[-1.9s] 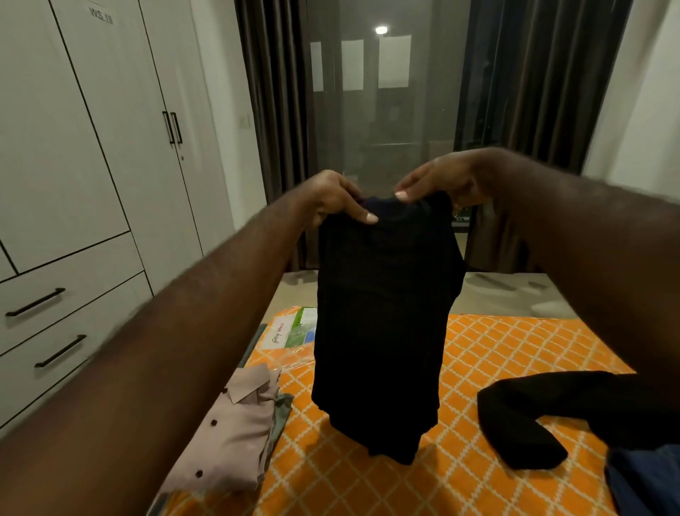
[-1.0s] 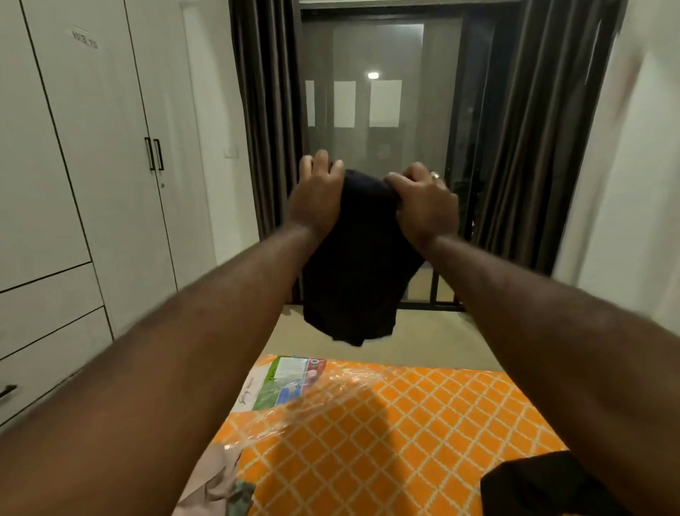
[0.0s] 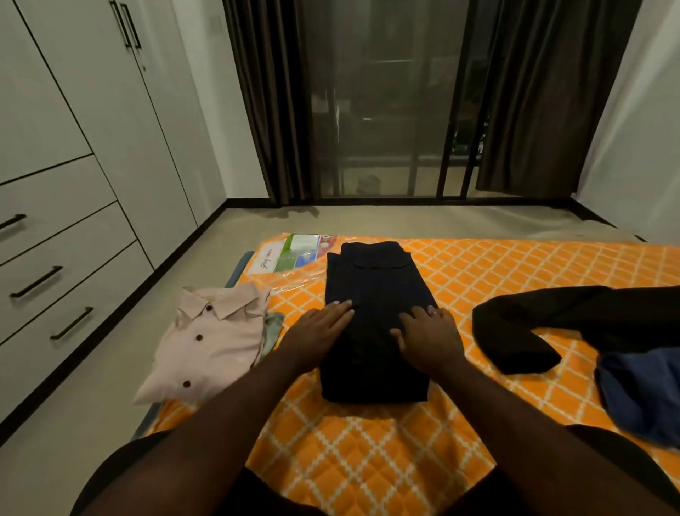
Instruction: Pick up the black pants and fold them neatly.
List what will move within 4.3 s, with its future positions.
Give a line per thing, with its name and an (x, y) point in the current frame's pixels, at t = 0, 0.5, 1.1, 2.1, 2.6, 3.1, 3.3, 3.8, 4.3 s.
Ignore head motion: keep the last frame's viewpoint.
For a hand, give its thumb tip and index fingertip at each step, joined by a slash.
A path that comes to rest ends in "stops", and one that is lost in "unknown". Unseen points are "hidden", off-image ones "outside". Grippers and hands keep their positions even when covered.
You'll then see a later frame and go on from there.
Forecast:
dark navy pants: (375, 319) (376, 326) (376, 323) (372, 323) (369, 326) (372, 329) (373, 327) (383, 336) (392, 317)
left hand: (330, 340)/(348, 311) (325, 376)/(337, 342) (337, 359)/(332, 323) (335, 324)/(327, 328) (333, 336)/(319, 341) (332, 348)/(335, 309) (332, 353)/(338, 310) (345, 368)/(347, 318) (346, 327)/(343, 318)
right hand: (394, 330)/(405, 320) (442, 349)/(414, 335) (412, 387)/(396, 343) (409, 324)/(417, 335) (415, 332)/(424, 325) (417, 332)/(399, 323) (415, 329)/(399, 323) (427, 333)/(406, 334) (452, 293)/(439, 306)

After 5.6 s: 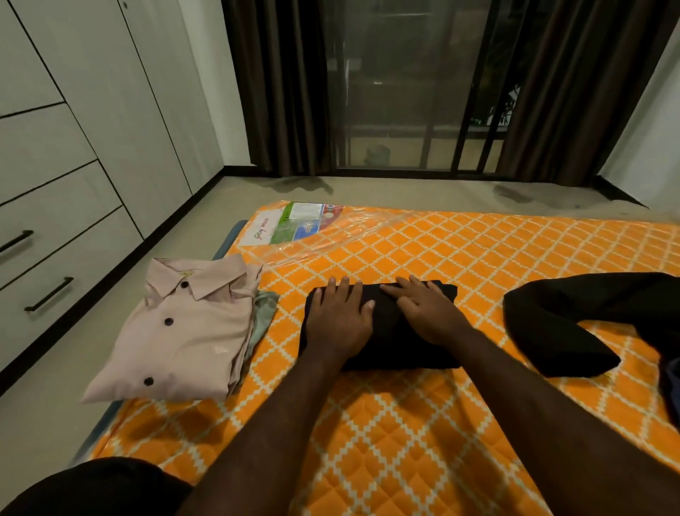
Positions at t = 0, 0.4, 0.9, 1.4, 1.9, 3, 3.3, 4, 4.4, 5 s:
dark navy pants: (385, 326) (379, 330) (376, 331) (368, 324) (363, 335) (300, 216) (274, 234) stops
black pants: (600, 303) (600, 303) (600, 303) (600, 303) (600, 303) (600, 303) (600, 303) (600, 303) (600, 303) outside
left hand: (369, 298)/(356, 278) (370, 301)/(362, 290) (364, 296)/(344, 281) (360, 316)/(315, 300) (350, 306)/(320, 308) (300, 238)/(270, 233) (310, 266)/(290, 272) (339, 302)/(333, 295) (438, 300)/(423, 279) (412, 351)/(404, 321)
right hand: (400, 295)/(384, 281) (378, 302)/(382, 285) (377, 303)/(382, 285) (376, 309)/(395, 299) (374, 305)/(403, 328) (320, 222)/(327, 210) (284, 239)/(294, 229) (330, 277)/(346, 258) (442, 333)/(455, 305) (488, 328)/(481, 327)

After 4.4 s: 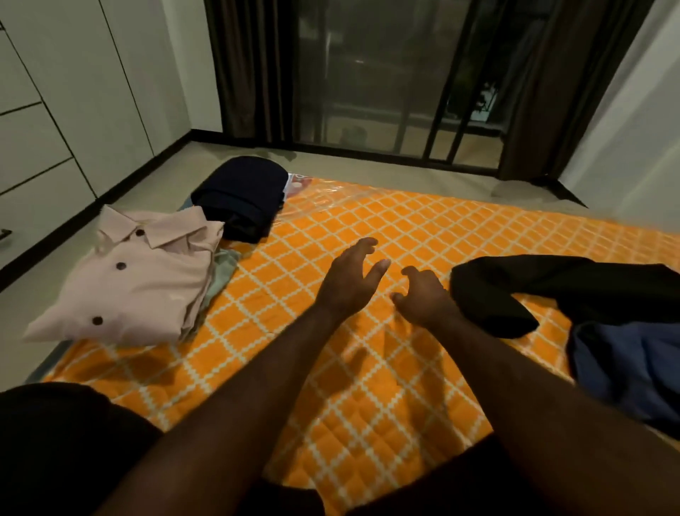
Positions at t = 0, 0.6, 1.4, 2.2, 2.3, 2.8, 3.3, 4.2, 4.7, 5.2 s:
black pants: (579, 285) (591, 293) (590, 301) (460, 260) (445, 262) (397, 274) (376, 286) (356, 297) (337, 296) (336, 292)
left hand: (387, 260)/(376, 242) (361, 305)/(357, 280) (321, 279)/(333, 287) (332, 251)/(362, 260) (327, 247)/(359, 259) (303, 261)/(309, 261) (323, 267)/(331, 241) (323, 286)/(326, 276) (315, 285)/(323, 281) (325, 265)/(326, 277)
right hand: (390, 294)/(405, 270) (432, 293)/(427, 292) (453, 283)/(474, 295) (353, 284)/(331, 268) (352, 294)/(328, 283) (424, 277)/(423, 282) (398, 277)/(399, 286) (344, 275)/(339, 276) (330, 281)/(337, 281) (333, 271)/(335, 274)

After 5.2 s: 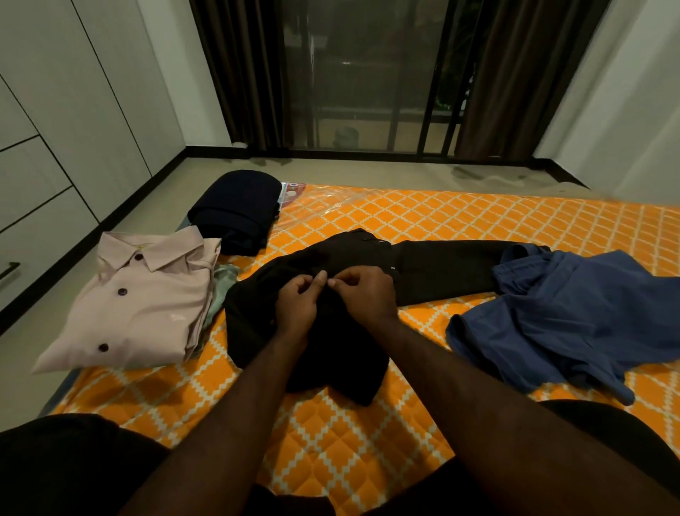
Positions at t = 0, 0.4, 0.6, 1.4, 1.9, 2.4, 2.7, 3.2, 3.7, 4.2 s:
black pants: (329, 303) (334, 299) (336, 300) (334, 300) (336, 299) (338, 299) (336, 300) (322, 289) (325, 290) (322, 278)
left hand: (323, 272)/(325, 285) (301, 259)/(302, 275) (302, 252)/(302, 270) (303, 253)/(302, 274) (306, 255)/(305, 275) (304, 256)/(301, 274) (301, 255)/(297, 274) (408, 298)/(405, 287) (375, 325)/(347, 303) (345, 295)/(345, 303)
right hand: (331, 278)/(333, 281) (361, 270)/(366, 275) (374, 263)/(383, 273) (371, 266)/(373, 274) (375, 260)/(376, 267) (396, 261)/(401, 269) (391, 263)/(397, 267) (381, 249)/(374, 238) (388, 296)/(369, 271) (374, 287)/(371, 285)

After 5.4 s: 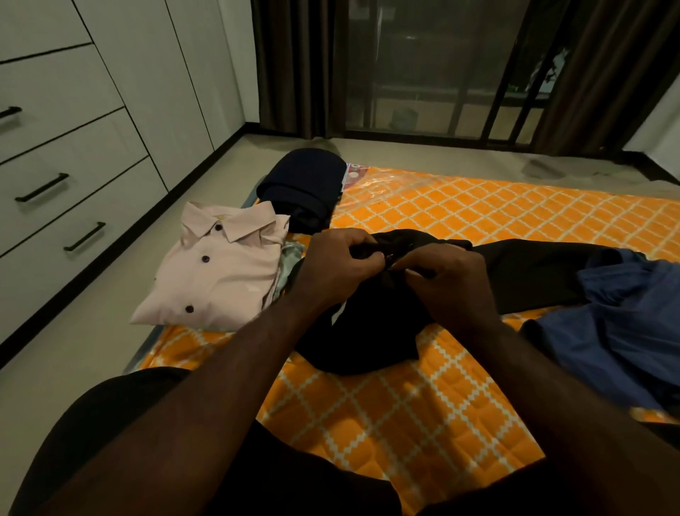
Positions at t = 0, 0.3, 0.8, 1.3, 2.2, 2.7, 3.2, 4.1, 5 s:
black pants: (382, 303) (384, 302) (386, 298) (379, 295) (388, 303) (390, 303) (388, 301) (387, 302) (408, 260)
left hand: (379, 253)/(379, 252) (389, 258)/(394, 251) (384, 255)/(391, 250) (351, 251)/(356, 246) (391, 256)/(384, 266) (398, 259)/(395, 265) (394, 261)/(389, 270) (385, 262)/(379, 250) (430, 308)/(436, 290)
right hand: (402, 268)/(398, 264) (407, 264)/(408, 262) (417, 257)/(418, 252) (411, 276)/(405, 250) (414, 272)/(403, 267) (418, 267)/(417, 264) (416, 269)/(418, 256) (412, 259)/(412, 249) (468, 241)/(470, 238)

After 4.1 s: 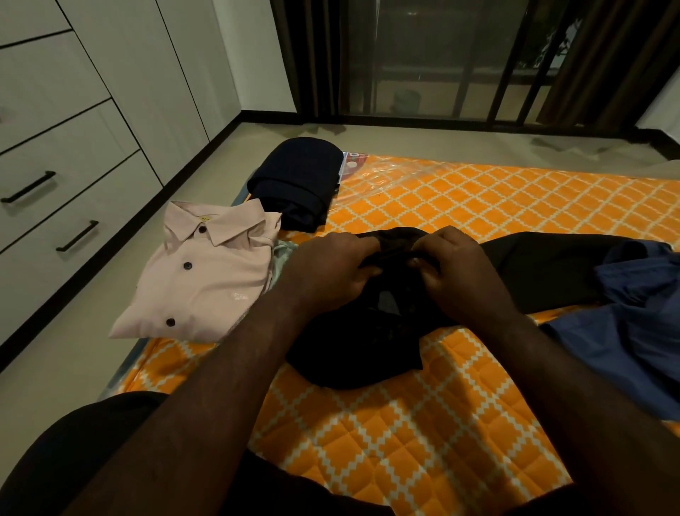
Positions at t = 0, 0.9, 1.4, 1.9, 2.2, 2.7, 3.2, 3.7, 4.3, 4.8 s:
black pants: (385, 311) (408, 263) (400, 288) (405, 283) (410, 282) (414, 293) (445, 311) (438, 307) (417, 330) (392, 298)
left hand: (381, 267)/(375, 253) (432, 321)/(439, 300) (373, 384)/(373, 356) (379, 351)/(367, 341) (401, 337)/(382, 324) (362, 272)/(353, 280) (426, 374)/(495, 322) (437, 413)/(448, 392) (406, 302)/(406, 279) (336, 228)/(335, 220)
right hand: (413, 261)/(412, 251) (475, 238)/(477, 234) (467, 246)/(467, 217) (451, 253)/(487, 200) (462, 262)/(496, 209) (508, 270)/(513, 233) (495, 292)/(502, 294) (514, 278)/(518, 261) (417, 278)/(396, 262) (432, 321)/(430, 229)

